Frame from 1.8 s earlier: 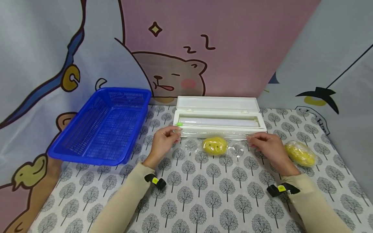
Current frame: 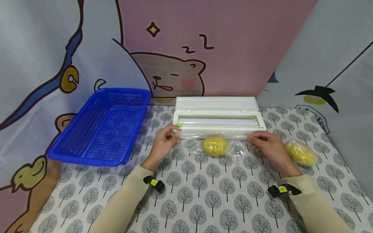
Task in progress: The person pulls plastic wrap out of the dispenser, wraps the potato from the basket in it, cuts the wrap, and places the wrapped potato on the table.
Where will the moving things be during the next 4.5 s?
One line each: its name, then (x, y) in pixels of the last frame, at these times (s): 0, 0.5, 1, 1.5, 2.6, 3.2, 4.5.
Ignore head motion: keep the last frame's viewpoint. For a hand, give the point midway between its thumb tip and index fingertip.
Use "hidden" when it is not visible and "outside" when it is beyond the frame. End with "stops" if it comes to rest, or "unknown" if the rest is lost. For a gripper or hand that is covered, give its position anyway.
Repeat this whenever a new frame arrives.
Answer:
yellow potato: (214, 146) (214, 146) (214, 146) (214, 146) (212, 153) stops
clear plastic wrap sheet: (213, 143) (213, 142) (213, 143) (213, 143) (199, 148) stops
left hand: (184, 134) (184, 132) (184, 132) (184, 132) (182, 134) (181, 137) (176, 136)
right hand: (254, 138) (252, 136) (252, 136) (252, 136) (228, 161) (221, 152) (221, 150)

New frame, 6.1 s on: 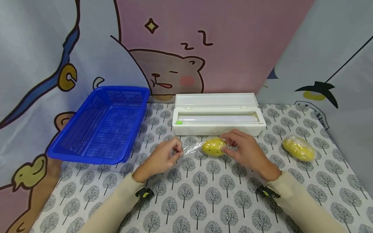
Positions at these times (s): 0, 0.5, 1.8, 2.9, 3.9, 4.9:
clear plastic wrap sheet: (203, 148) (205, 148) (213, 149) (213, 146) (209, 147) (209, 148)
left hand: (185, 154) (187, 157) (222, 149) (221, 143) (203, 153) (214, 145)
right hand: (225, 144) (225, 146) (222, 146) (219, 142) (221, 144) (217, 143)

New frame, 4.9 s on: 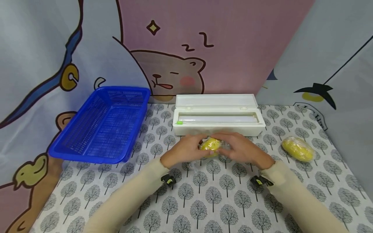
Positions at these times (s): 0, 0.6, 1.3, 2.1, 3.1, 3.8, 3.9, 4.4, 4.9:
yellow potato: (210, 146) (209, 151) (205, 154) stops
clear plastic wrap sheet: (209, 148) (206, 157) (207, 155) (205, 156) (206, 155) (206, 154) stops
left hand: (215, 145) (212, 150) (206, 151) (202, 154) (210, 161) (208, 156) (207, 156) (208, 153) (207, 151)
right hand: (218, 143) (218, 144) (224, 144) (217, 167) (215, 163) (214, 163) (213, 163) (213, 160) (215, 163)

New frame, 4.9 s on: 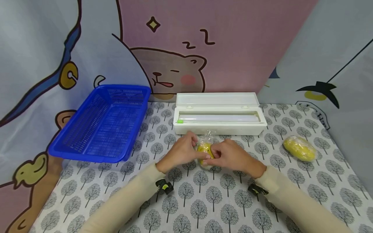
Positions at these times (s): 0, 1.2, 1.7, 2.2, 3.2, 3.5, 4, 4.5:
clear plastic wrap sheet: (206, 151) (205, 153) (206, 156) (205, 159) (202, 159) (204, 160) (208, 158) (210, 158)
right hand: (215, 163) (206, 147) (207, 148) (208, 156) (205, 156) (205, 157) (211, 158) (214, 160)

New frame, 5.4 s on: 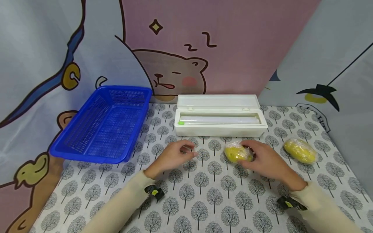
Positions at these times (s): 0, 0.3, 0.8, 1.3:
yellow potato: (237, 153) (257, 150) (271, 149) (271, 150)
clear plastic wrap sheet: (238, 152) (257, 149) (271, 148) (272, 148)
left hand: (200, 151) (198, 150) (195, 150) (191, 143)
right hand: (244, 153) (263, 150) (277, 149) (278, 149)

